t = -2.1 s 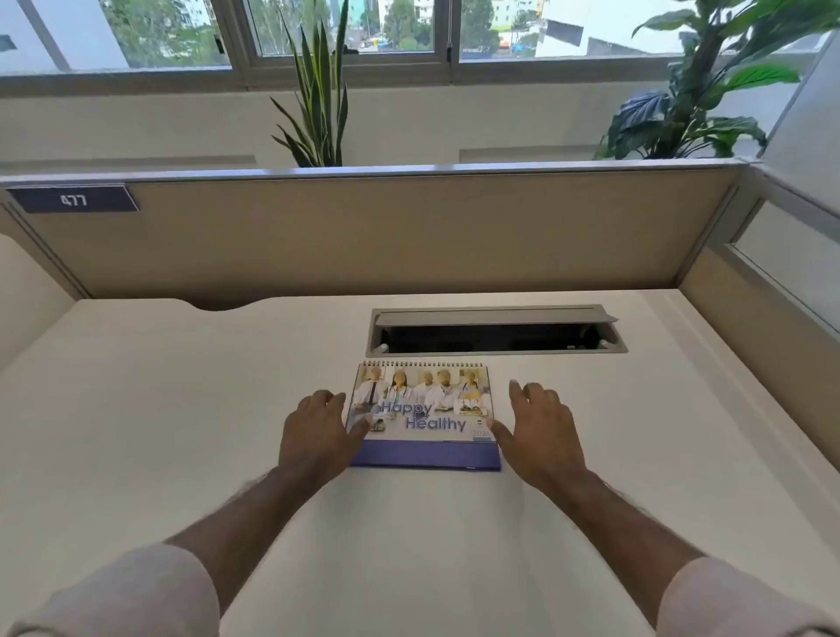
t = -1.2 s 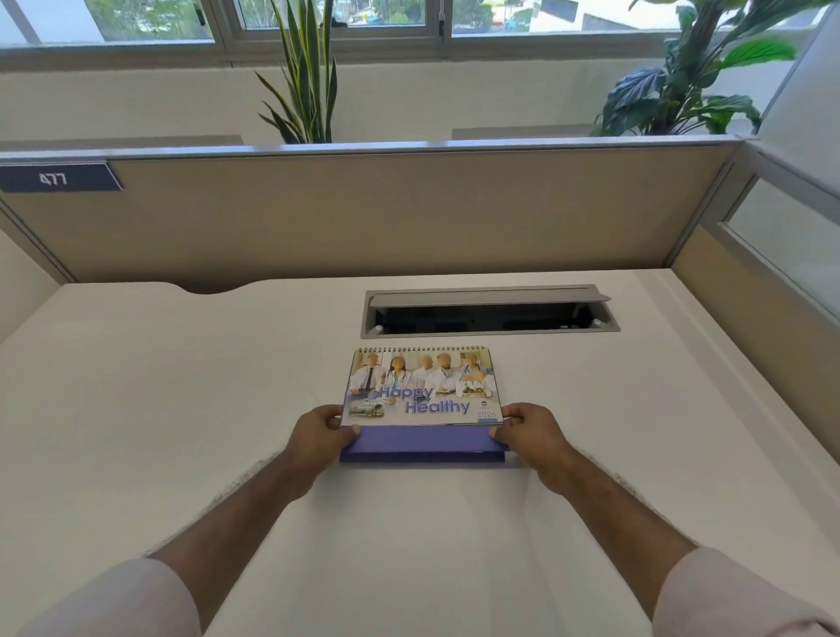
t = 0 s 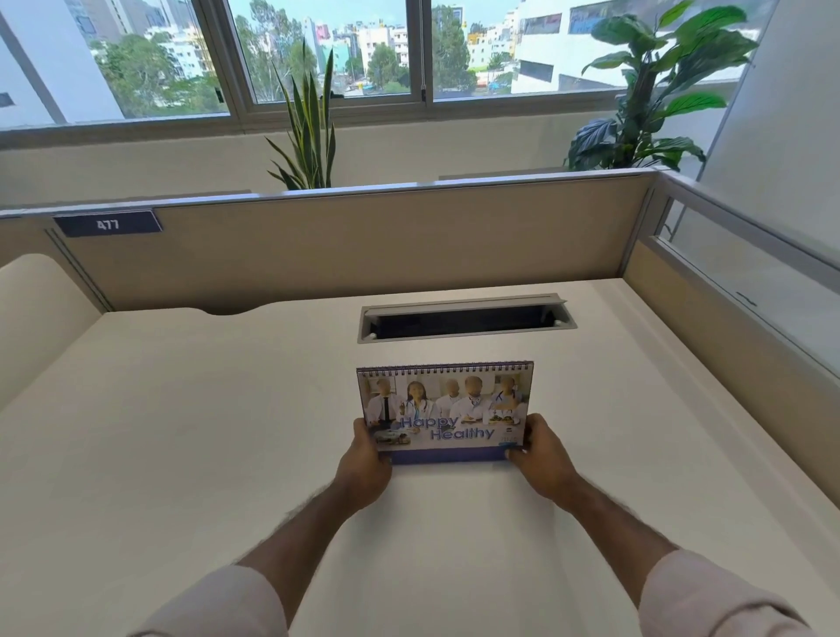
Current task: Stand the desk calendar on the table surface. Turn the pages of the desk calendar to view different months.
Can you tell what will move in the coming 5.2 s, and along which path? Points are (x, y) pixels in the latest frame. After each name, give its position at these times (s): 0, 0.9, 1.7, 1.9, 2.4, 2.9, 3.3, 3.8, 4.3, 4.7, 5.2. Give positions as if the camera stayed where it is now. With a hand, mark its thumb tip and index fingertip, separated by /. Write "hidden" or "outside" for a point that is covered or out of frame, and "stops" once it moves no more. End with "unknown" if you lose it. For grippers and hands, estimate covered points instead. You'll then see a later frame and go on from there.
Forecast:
spiral-bound desk calendar: (445, 414) (445, 412) (446, 417) (444, 419) (447, 422) (446, 416) (446, 410) (446, 414) (447, 422) (447, 426) (449, 434)
left hand: (380, 456)/(376, 426) (389, 454)/(371, 448) (375, 454)/(376, 459) (372, 455)/(366, 455) (370, 464)/(364, 472) (327, 369)/(372, 370) (360, 347)/(363, 337) (366, 431)/(367, 428) (375, 445)/(372, 463) (379, 454)/(366, 459) (369, 455)/(365, 464)
right hand: (511, 453)/(514, 430) (516, 452)/(524, 449) (521, 455)/(532, 463) (521, 453)/(528, 439) (524, 438)/(531, 427) (560, 406)/(539, 409) (542, 378)/(529, 369) (522, 435)/(528, 422) (527, 441)/(529, 444) (521, 447)/(531, 455) (537, 446)/(537, 452)

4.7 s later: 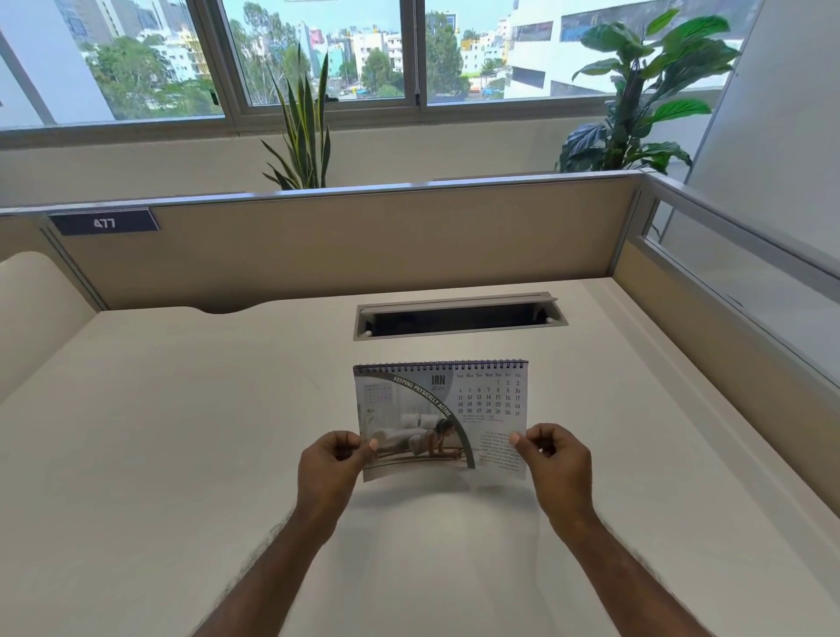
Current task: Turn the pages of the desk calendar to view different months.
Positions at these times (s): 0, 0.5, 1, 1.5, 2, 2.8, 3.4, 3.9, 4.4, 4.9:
left hand: (375, 444)/(363, 450) (366, 444)/(363, 453) (302, 356)/(355, 361) (333, 356)/(351, 351) (360, 417)/(354, 413) (365, 436)/(365, 452) (356, 360)/(362, 344) (353, 376)/(357, 364) (362, 407)/(348, 396) (376, 430)/(365, 442)
right hand: (514, 436)/(523, 443) (529, 434)/(528, 439) (580, 357)/(536, 356) (539, 340)/(518, 341) (523, 409)/(521, 405) (524, 422)/(507, 423) (545, 329)/(518, 340) (528, 358)/(518, 359) (531, 401)/(529, 395) (513, 429)/(522, 430)

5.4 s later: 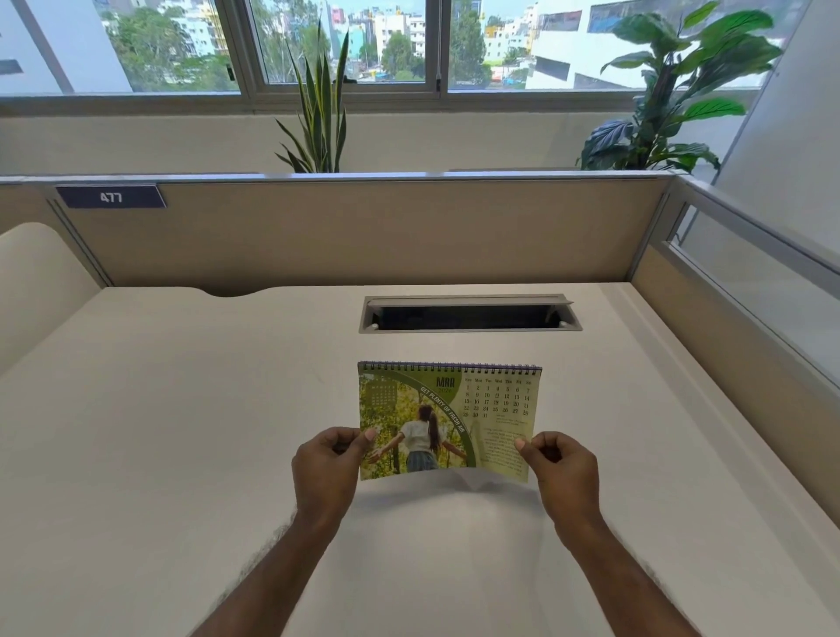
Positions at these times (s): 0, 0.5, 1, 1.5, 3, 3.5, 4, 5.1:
left hand: (374, 430)/(369, 437) (367, 430)/(370, 444) (345, 348)/(371, 349) (364, 372)/(364, 360) (372, 437)/(383, 453) (330, 384)/(356, 374) (373, 356)/(371, 346) (381, 419)/(360, 415)
right hand: (519, 442)/(530, 456) (539, 434)/(525, 440) (575, 347)/(542, 341) (531, 380)/(534, 366) (524, 435)/(531, 442) (569, 364)/(536, 380) (540, 347)/(526, 340) (522, 437)/(534, 425)

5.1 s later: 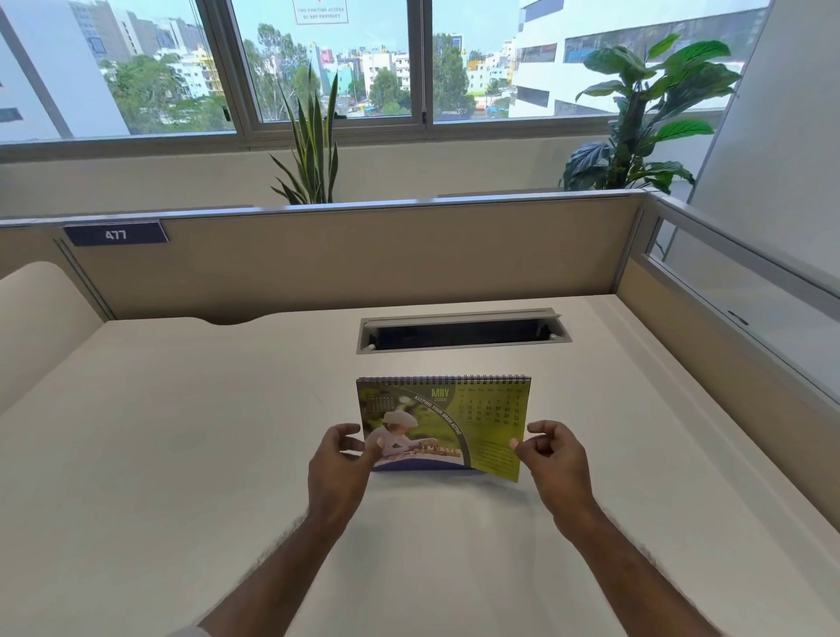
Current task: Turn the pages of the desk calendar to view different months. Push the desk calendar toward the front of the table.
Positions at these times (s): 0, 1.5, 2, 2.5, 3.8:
spiral-bound desk calendar: (444, 426) (441, 421) (444, 423) (445, 423) (591, 353)
left hand: (380, 433)/(360, 431) (367, 381)/(363, 373) (383, 426)/(375, 420) (393, 429)/(387, 426) (534, 344)/(531, 340)
right hand: (516, 444)/(527, 432) (521, 373)/(517, 365) (510, 432)/(516, 418) (506, 451)/(499, 434) (638, 386)/(638, 379)

